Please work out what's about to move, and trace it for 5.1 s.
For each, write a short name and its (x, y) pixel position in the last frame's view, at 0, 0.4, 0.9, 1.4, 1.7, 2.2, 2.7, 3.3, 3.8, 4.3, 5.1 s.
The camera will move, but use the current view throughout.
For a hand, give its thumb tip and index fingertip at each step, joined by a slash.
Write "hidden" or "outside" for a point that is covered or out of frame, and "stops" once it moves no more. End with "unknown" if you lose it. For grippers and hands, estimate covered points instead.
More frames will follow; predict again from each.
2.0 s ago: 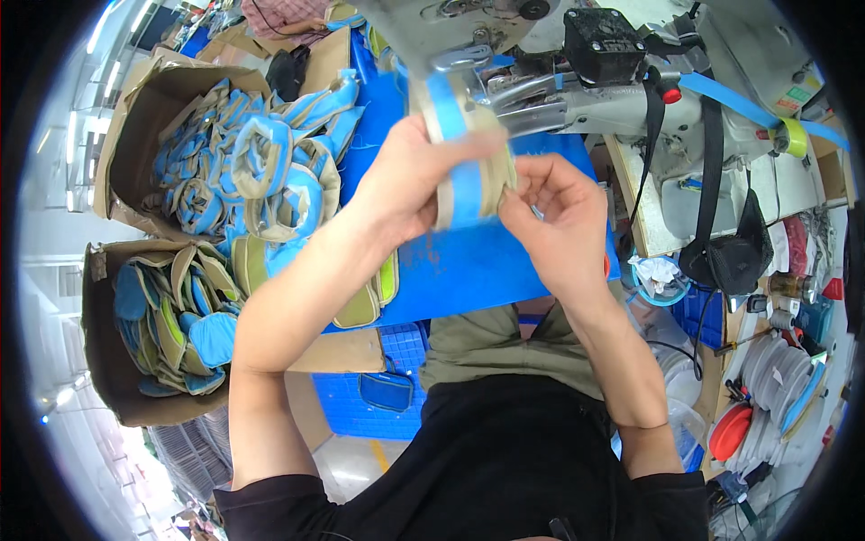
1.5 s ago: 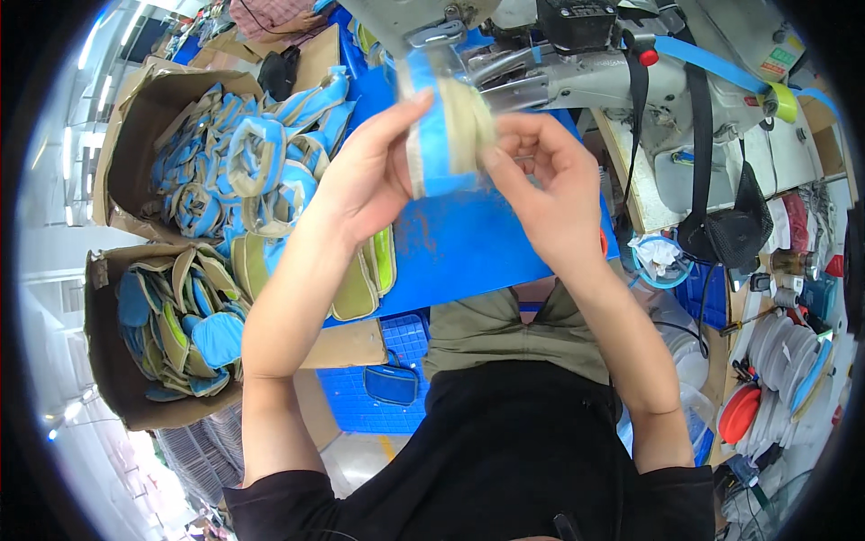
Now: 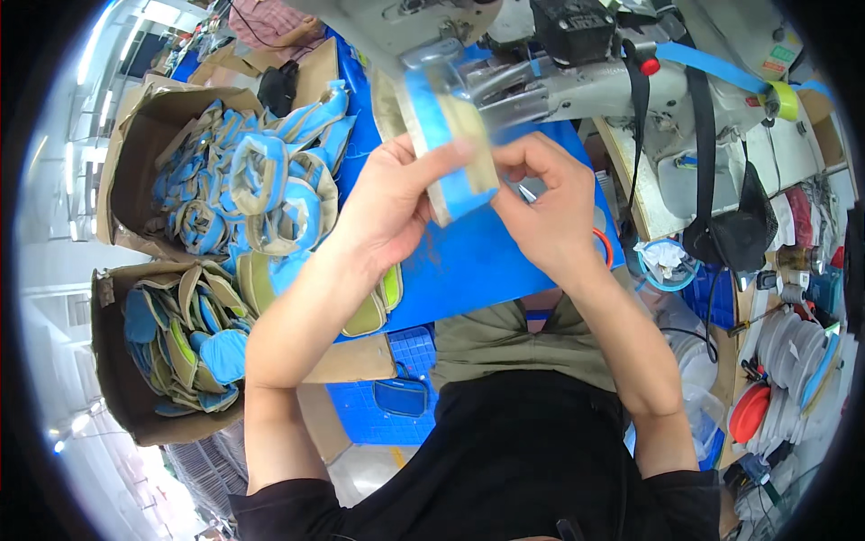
blue and khaki fabric pouch: (443, 142) (437, 128) (428, 124) (437, 134) (434, 131) (432, 134) (445, 137) (448, 148) (445, 155) stops
left hand: (465, 143)/(472, 142) (461, 119)/(461, 111) (451, 131)/(447, 110) (463, 123)/(454, 101) (449, 129)/(447, 111) (450, 134)/(454, 117) (480, 140)/(472, 123) (437, 121)/(456, 119) (443, 133)/(461, 131) (439, 142)/(460, 139) (431, 144)/(467, 145)
right hand: (487, 178)/(491, 161) (470, 143)/(475, 124) (464, 152)/(478, 139) (470, 152)/(475, 132) (469, 149)/(472, 129) (467, 164)/(474, 137) (480, 162)/(482, 141) (481, 176)/(479, 144) (480, 192)/(483, 158) (480, 170)/(472, 140) (464, 140)/(455, 144)

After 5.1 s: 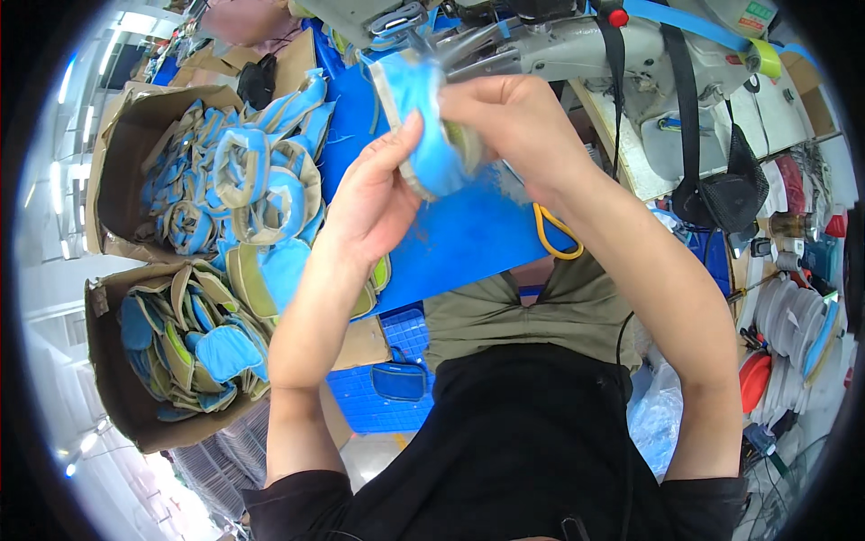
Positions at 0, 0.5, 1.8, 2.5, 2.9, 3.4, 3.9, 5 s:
blue and khaki fabric pouch: (423, 124) (421, 128) (423, 124) (414, 114) (415, 123) (409, 107) (400, 118) (418, 97)
left hand: (406, 113)/(443, 113) (454, 162)/(469, 164) (456, 129)/(465, 132) (417, 103)/(431, 107) (426, 110)/(432, 105) (442, 102)/(437, 87) (400, 87)/(404, 79) (449, 107)/(435, 89)
right hand: (438, 105)/(431, 112) (431, 106)/(437, 120) (473, 158)/(467, 136) (455, 129)/(451, 107) (460, 132)/(455, 109) (453, 116)/(450, 94) (424, 125)/(440, 111) (460, 128)/(455, 111)

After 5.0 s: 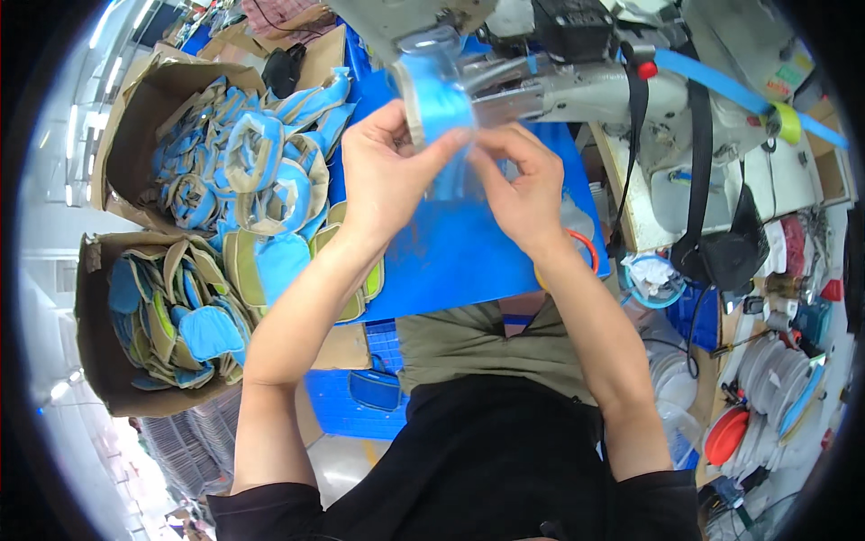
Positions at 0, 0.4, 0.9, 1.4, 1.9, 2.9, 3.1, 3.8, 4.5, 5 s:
blue and khaki fabric pouch: (437, 119) (441, 149) (446, 159) (453, 168) (458, 165) (449, 164) (444, 160) (432, 98) (428, 112) (398, 200)
scissors with red and yellow handles: (570, 237) (570, 237) (570, 237) (570, 237) (570, 237) (570, 237) (570, 237) (570, 237) (570, 237) (524, 238)
left hand: (465, 135)/(455, 113) (462, 113)/(446, 92) (466, 115)/(447, 80) (473, 108)/(445, 66) (466, 102)/(441, 67) (436, 85)/(434, 63) (437, 89)/(431, 61) (428, 93)/(435, 78) (432, 128)/(451, 123) (381, 204)/(400, 186)
right hand: (473, 156)/(470, 138) (471, 144)/(471, 126) (466, 157)/(473, 137) (495, 160)/(491, 144) (547, 113)/(548, 112) (474, 133)/(458, 118) (476, 132)/(461, 117) unknown

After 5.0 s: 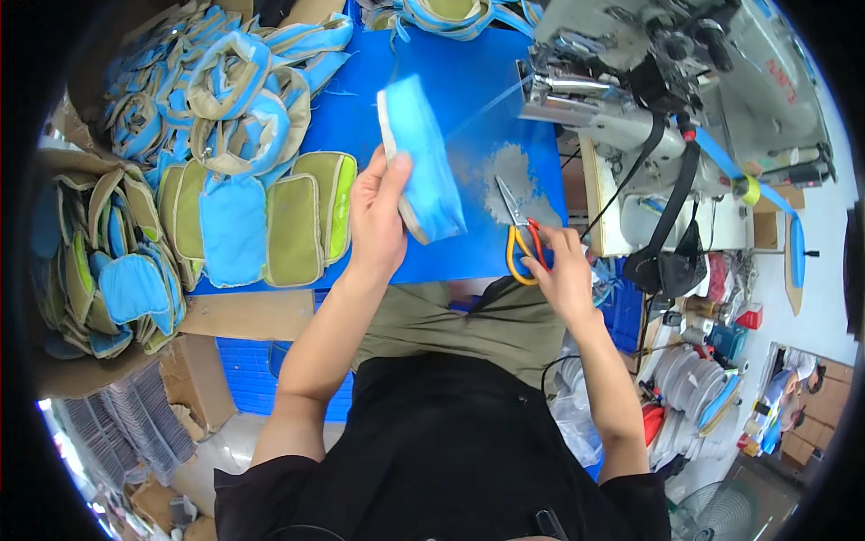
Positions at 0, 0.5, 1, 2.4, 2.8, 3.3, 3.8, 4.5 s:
blue and khaki fabric pouch: (420, 160) (441, 177) (407, 215) (477, 395) (482, 377) (504, 310) (507, 334) (497, 335)
scissors with red and yellow handles: (520, 225) (515, 229) (539, 231) (523, 206) stops
left hand: (402, 159)/(423, 146) (407, 143)/(429, 126) (312, 199)/(347, 182) (445, 388)/(475, 386) (457, 365)/(486, 363) (471, 307)/(486, 293) (480, 326)/(492, 314) (487, 361)/(495, 341)
right hand: (538, 258)/(548, 227) (486, 257)/(508, 203) (523, 245)/(547, 226) (504, 350)/(521, 361) (515, 333)/(530, 343) (530, 300)/(531, 313) (547, 293)/(537, 325) (528, 293)/(525, 323)

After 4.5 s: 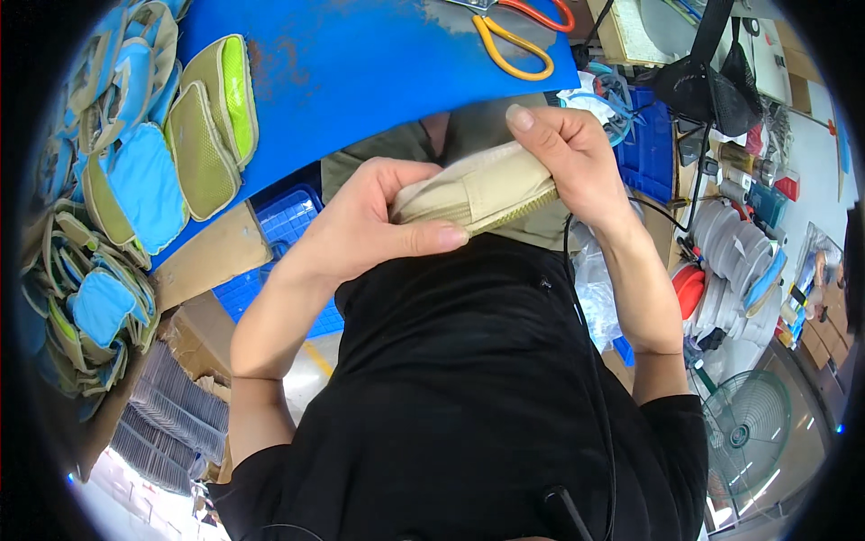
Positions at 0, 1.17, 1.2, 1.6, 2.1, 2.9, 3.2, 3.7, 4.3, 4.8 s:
blue and khaki fabric pouch: (476, 192) (506, 167) (511, 174) (524, 191) (504, 175) (459, 170) (457, 187) (397, 107) (374, 73) (378, 91)
left hand: (463, 241)/(477, 202) (413, 126)/(428, 108) (417, 133)/(436, 116) (450, 168)/(506, 168) (406, 135)/(456, 130) (323, 112)/(378, 99) (301, 156)/(345, 127) (270, 90)/(257, 104) (397, 139)/(426, 109) (418, 139)/(410, 144)
right hand: (514, 114)/(521, 166) (614, 116)/(569, 113) (617, 118)/(573, 114) (593, 105)/(564, 109) (591, 106)/(554, 109) (592, 114)/(556, 126) (569, 170)/(556, 181) (501, 94)/(514, 97) (454, 76)/(470, 81) (476, 101)/(489, 68)

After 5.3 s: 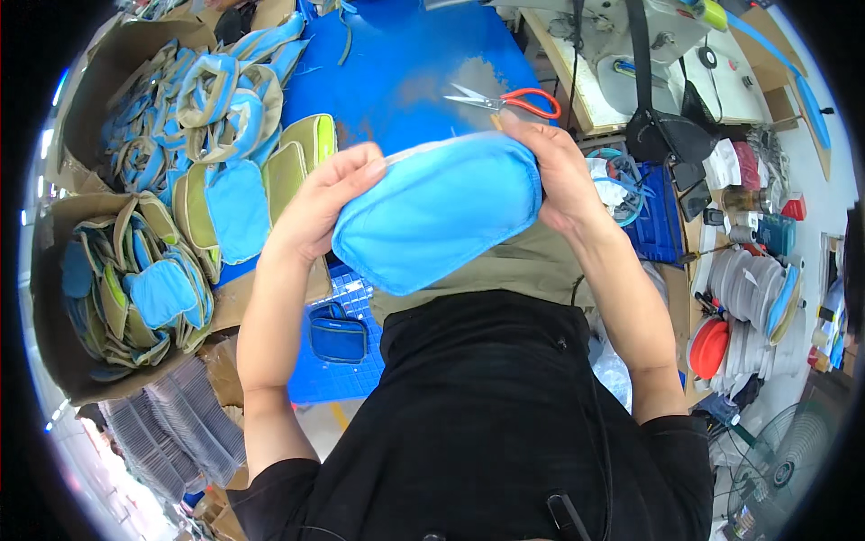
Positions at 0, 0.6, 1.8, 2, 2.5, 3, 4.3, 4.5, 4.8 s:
blue and khaki fabric pouch: (437, 210) (353, 216) (340, 27) (349, 24) (346, 5) outside outside outside outside
blue binding tape: (683, 4) (683, 4) outside outside stops
left hand: (370, 162)/(391, 168) (256, 116)/(318, 90) (312, 47)/(337, 33) (317, 42)/(345, 28) (308, 9)/(336, 5) outside (397, 24)/outside (396, 12)/outside (396, 3)/outside
right hand: (506, 117)/(487, 139) (428, 168)/(437, 152) outside (540, 1)/(525, 4) outside/(414, 7) outside outside/(434, 1) outside/(430, 6) outside

